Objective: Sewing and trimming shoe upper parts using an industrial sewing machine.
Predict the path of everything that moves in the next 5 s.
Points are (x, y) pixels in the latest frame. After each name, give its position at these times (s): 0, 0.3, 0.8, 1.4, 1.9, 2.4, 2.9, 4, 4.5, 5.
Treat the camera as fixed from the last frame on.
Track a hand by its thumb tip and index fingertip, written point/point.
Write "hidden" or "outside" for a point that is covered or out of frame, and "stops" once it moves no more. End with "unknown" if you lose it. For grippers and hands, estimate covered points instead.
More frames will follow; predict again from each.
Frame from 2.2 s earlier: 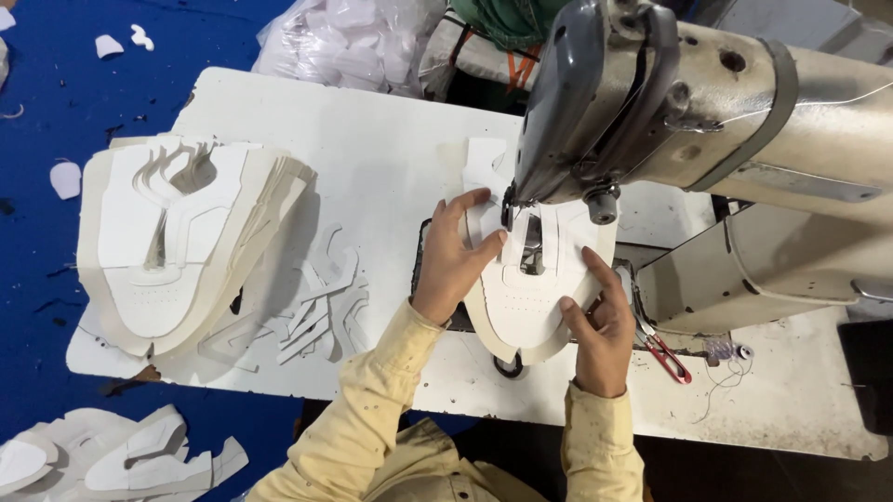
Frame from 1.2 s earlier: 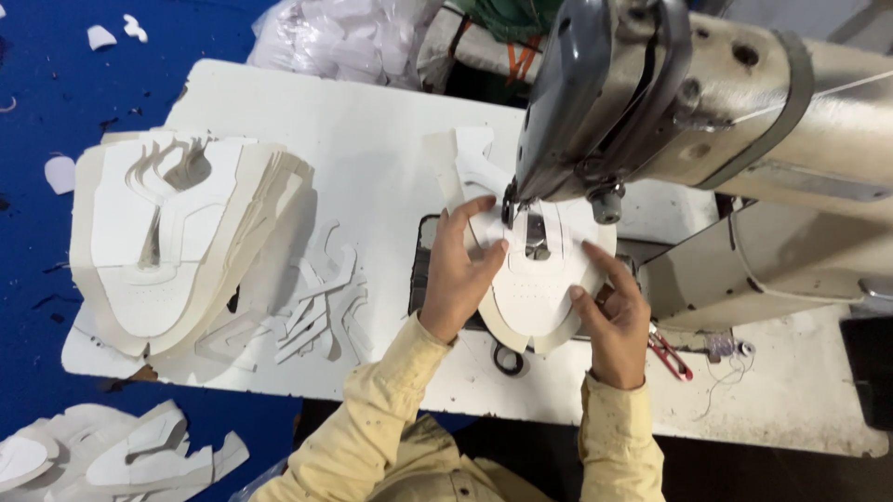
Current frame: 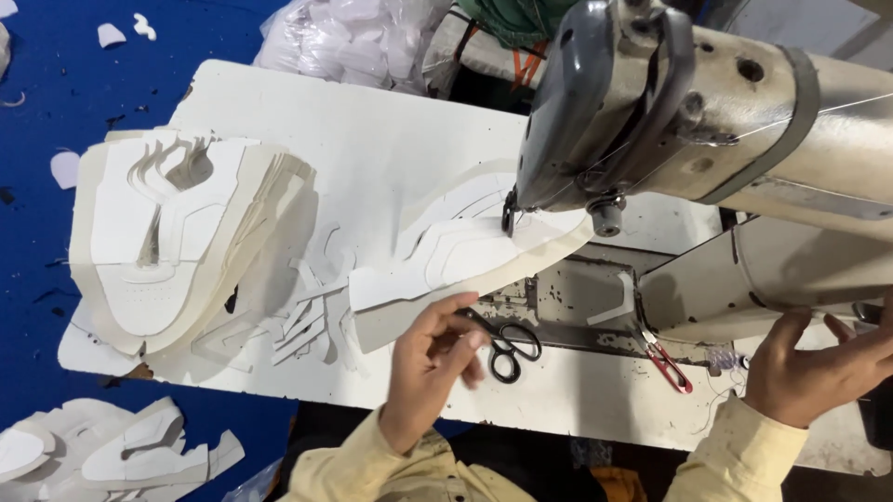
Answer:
white shoe upper with beige edge (first): (467, 251) (467, 251) (470, 239) (500, 266) (501, 267) (509, 251) (507, 241) (508, 217) (484, 225) (484, 225)
white shoe upper with beige edge (second): (158, 244) (158, 244) (158, 244) (158, 244) (158, 244) (158, 244) (158, 244) (158, 244) (156, 207) (456, 350)
left hand: (477, 336)/(467, 288) (424, 280)/(431, 264) (443, 248)/(432, 219) (496, 293)/(485, 272) (497, 283)/(487, 247) (498, 239)/(490, 207) (497, 282)/(479, 242) (436, 184)/(440, 162) (156, 222)/(69, 235) (396, 343)/(396, 321)
right hand: (805, 317)/(880, 300) (798, 318)/(879, 309) (796, 321)/(868, 297) (585, 321)/(610, 288) (542, 289)/(538, 280) (542, 259)/(537, 255) (526, 267)/(518, 264) (541, 232)/(553, 209) (540, 311)/(573, 277) (520, 390)/(511, 365)

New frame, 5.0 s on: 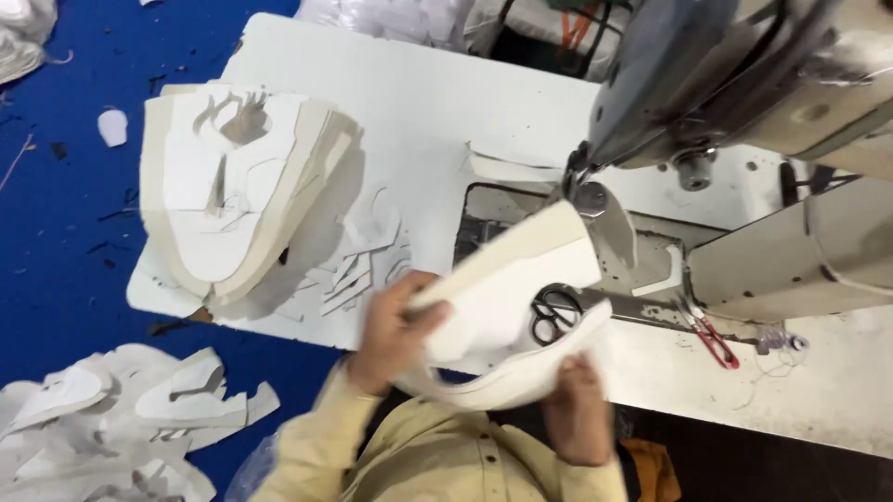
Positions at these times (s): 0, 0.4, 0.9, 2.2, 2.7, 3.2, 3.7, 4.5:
white shoe upper with beige edge (second): (502, 314) (554, 304) (550, 301) (535, 305) (535, 302) (536, 294) (573, 282) (515, 255)
small white angled overlay strip: hidden hidden (393, 220) (521, 307) (534, 308) (536, 312) (564, 310) (523, 243)
left hand: (443, 304)/(441, 283) (505, 320)/(505, 309) (410, 249)/(400, 245) (528, 318)/(516, 312) (501, 301)/(501, 284) (501, 292)/(506, 282) (554, 280)/(546, 252) (557, 210)/(569, 172)
right hand: (561, 360)/(552, 336) (556, 354)/(588, 316) (546, 331)/(554, 314) (522, 348)/(543, 296) (519, 356)/(542, 304) (515, 355)/(545, 311) (565, 338)/(566, 313) (550, 243)/(538, 243)

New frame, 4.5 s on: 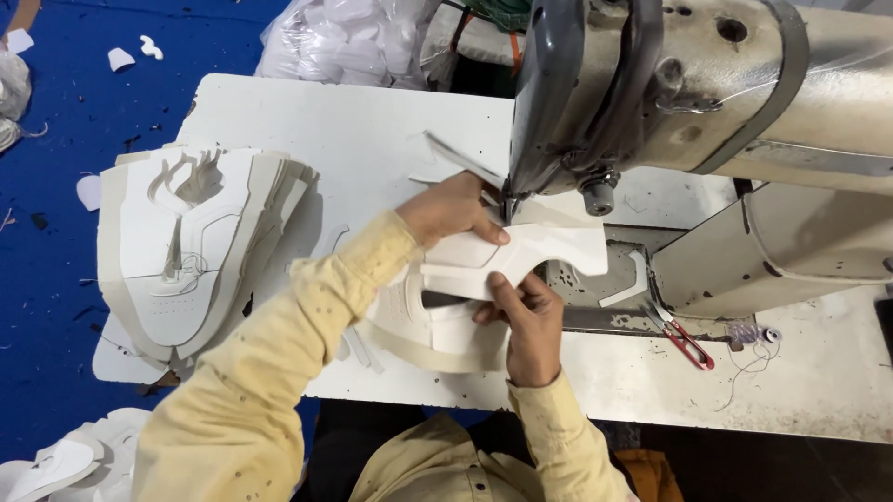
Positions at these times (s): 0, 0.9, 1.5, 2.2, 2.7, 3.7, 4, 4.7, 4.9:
white shoe upper with beige edge (first): (460, 160) (460, 160) (460, 160) (460, 160) (411, 180) (336, 138) (358, 126) hidden hidden
white shoe upper with beige edge (second): (474, 286) (468, 292) (471, 282) (545, 256) (534, 261) (534, 261) (524, 262) (526, 269) (529, 257)
small white angled overlay strip: (481, 273) (494, 259) (483, 238) (512, 246) (516, 243) (516, 243) (511, 242) (511, 242) (509, 234)
large black scissors: (477, 318) (477, 318) (477, 318) (507, 365) (493, 383) (444, 334) (441, 340) (428, 381) (428, 381)
left hand: (502, 243)/(513, 201) (495, 246)/(478, 216) (486, 217)/(476, 188) (495, 234)/(465, 212) (423, 187)/(405, 164) (374, 162)/(348, 130) (465, 229)/(417, 177) (492, 241)/(470, 199) (492, 237)/(467, 184)
right hand: (495, 278)/(486, 278) (511, 251)/(505, 263) (539, 317)/(528, 300) (566, 333)/(576, 316) (502, 374)/(501, 354) (449, 349)/(466, 341) (578, 319)/(571, 292) (556, 312)/(585, 262) (557, 299)/(586, 246)

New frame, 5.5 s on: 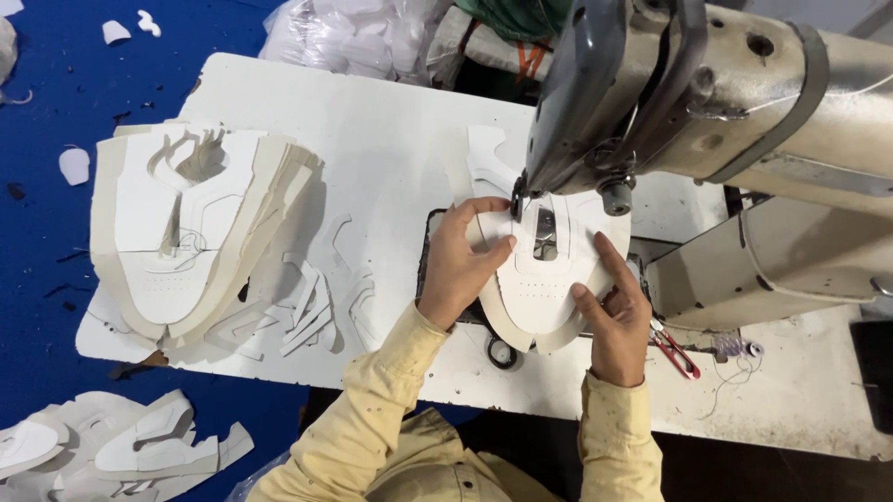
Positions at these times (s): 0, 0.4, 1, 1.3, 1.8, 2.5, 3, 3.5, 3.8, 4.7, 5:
white shoe upper with beige edge (second): (537, 251) (536, 248) (512, 223) (498, 224) (504, 226) (488, 261) (497, 251) (499, 223) (504, 224) (519, 217) (555, 218)
small white angled overlay strip: (523, 229) (520, 229) (498, 209) (482, 191) (474, 194) (492, 257) (496, 255) (501, 209) (498, 207) hidden hidden
left hand: (512, 240)/(504, 209) (509, 240)/(498, 203) (494, 226)/(472, 182) (489, 244)/(467, 204) (444, 254)/(451, 239) (493, 286)/(486, 250) (506, 276)/(498, 242) (512, 224)/(499, 196) (510, 274)/(487, 232) (485, 216)/(493, 191) (492, 188)/(509, 173)
right hand: (571, 288)/(600, 239) (567, 288)/(597, 240) (698, 263)/(737, 228) (821, 304)/outside (813, 312)/(887, 284) (631, 311)/(643, 282) (548, 295)/(544, 281) (552, 250)/(548, 243) (535, 259)/(528, 253) (526, 228)/(552, 197) (537, 233)/(565, 210)

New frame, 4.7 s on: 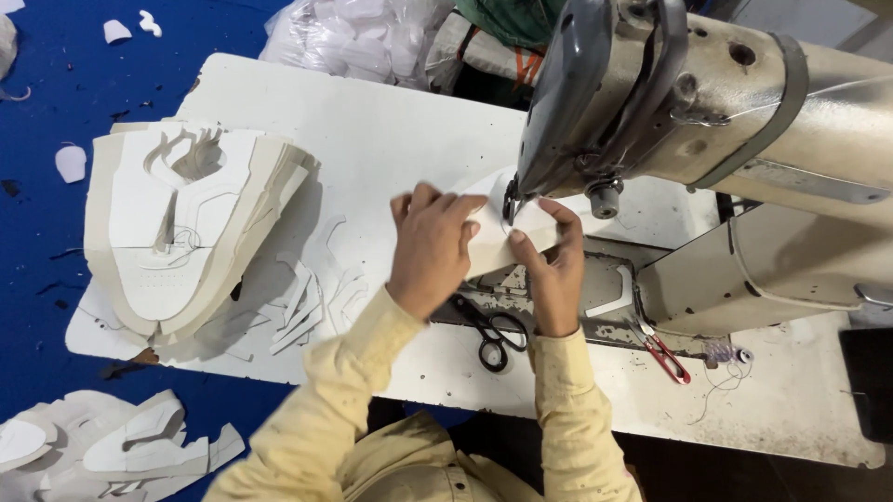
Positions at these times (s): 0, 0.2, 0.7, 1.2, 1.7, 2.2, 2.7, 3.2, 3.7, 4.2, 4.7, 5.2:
white shoe upper with beige edge (second): (509, 226) (544, 227) (487, 211) (482, 226) stops
white shoe upper with loose threads: (174, 230) (174, 230) (182, 219) (156, 213) (447, 336) (451, 342) (456, 355) (453, 350) (447, 345) stops
large black scissors: (488, 328) (488, 328) (488, 328) (488, 328) (488, 328) (480, 324) (578, 417) (499, 455) (505, 433) stops
left hand: (475, 224)/(483, 200) (482, 198)/(499, 183) (207, 193)/(124, 184) (135, 241)/(89, 241) (379, 348)/(366, 333) (440, 371)/(454, 349) (429, 375)/(430, 375) (429, 376)/(431, 375) (448, 406)/(433, 394) (441, 416)/(431, 411) (448, 415)/(443, 386) (440, 394)/(437, 396)
right hand: (516, 237)/(541, 207) (526, 242)/(554, 220) (567, 208)/(554, 198) (509, 337)/(515, 313) (530, 374)/(526, 343) (519, 369)/(521, 340) (582, 450)/(579, 451) (563, 487)/outside (540, 463)/(520, 487) (536, 458)/(513, 483) stops

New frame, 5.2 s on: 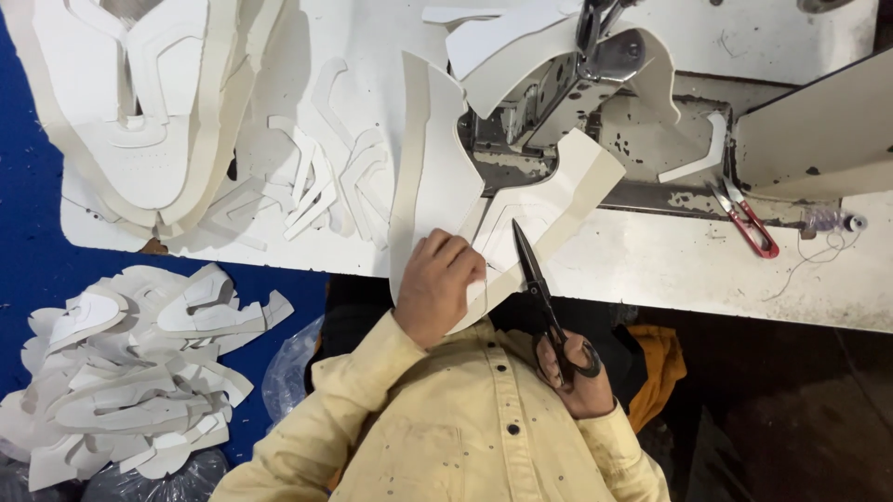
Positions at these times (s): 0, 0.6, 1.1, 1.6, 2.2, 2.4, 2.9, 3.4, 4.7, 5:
large black scissors: (550, 315) (551, 315) (559, 319) (554, 339) (556, 340) (567, 316) (639, 285) (561, 309) (565, 313) (568, 313)
left hand: (477, 274)/(474, 277) (467, 297)/(467, 299) (479, 273)/(472, 269) (488, 278)/(484, 263) (476, 292)/(465, 294) (498, 326)/(487, 306) (481, 252)/(480, 249) (469, 320)/(459, 316) (486, 268)/(488, 262) (484, 264)/(484, 257)
right hand: (579, 340)/(553, 361) (578, 342)/(550, 361) (599, 349)/(563, 370) (599, 361)/(566, 383) (616, 373)/(577, 393) (617, 347)/(578, 359) (677, 325)/(630, 324) (595, 333)/(566, 357) stops

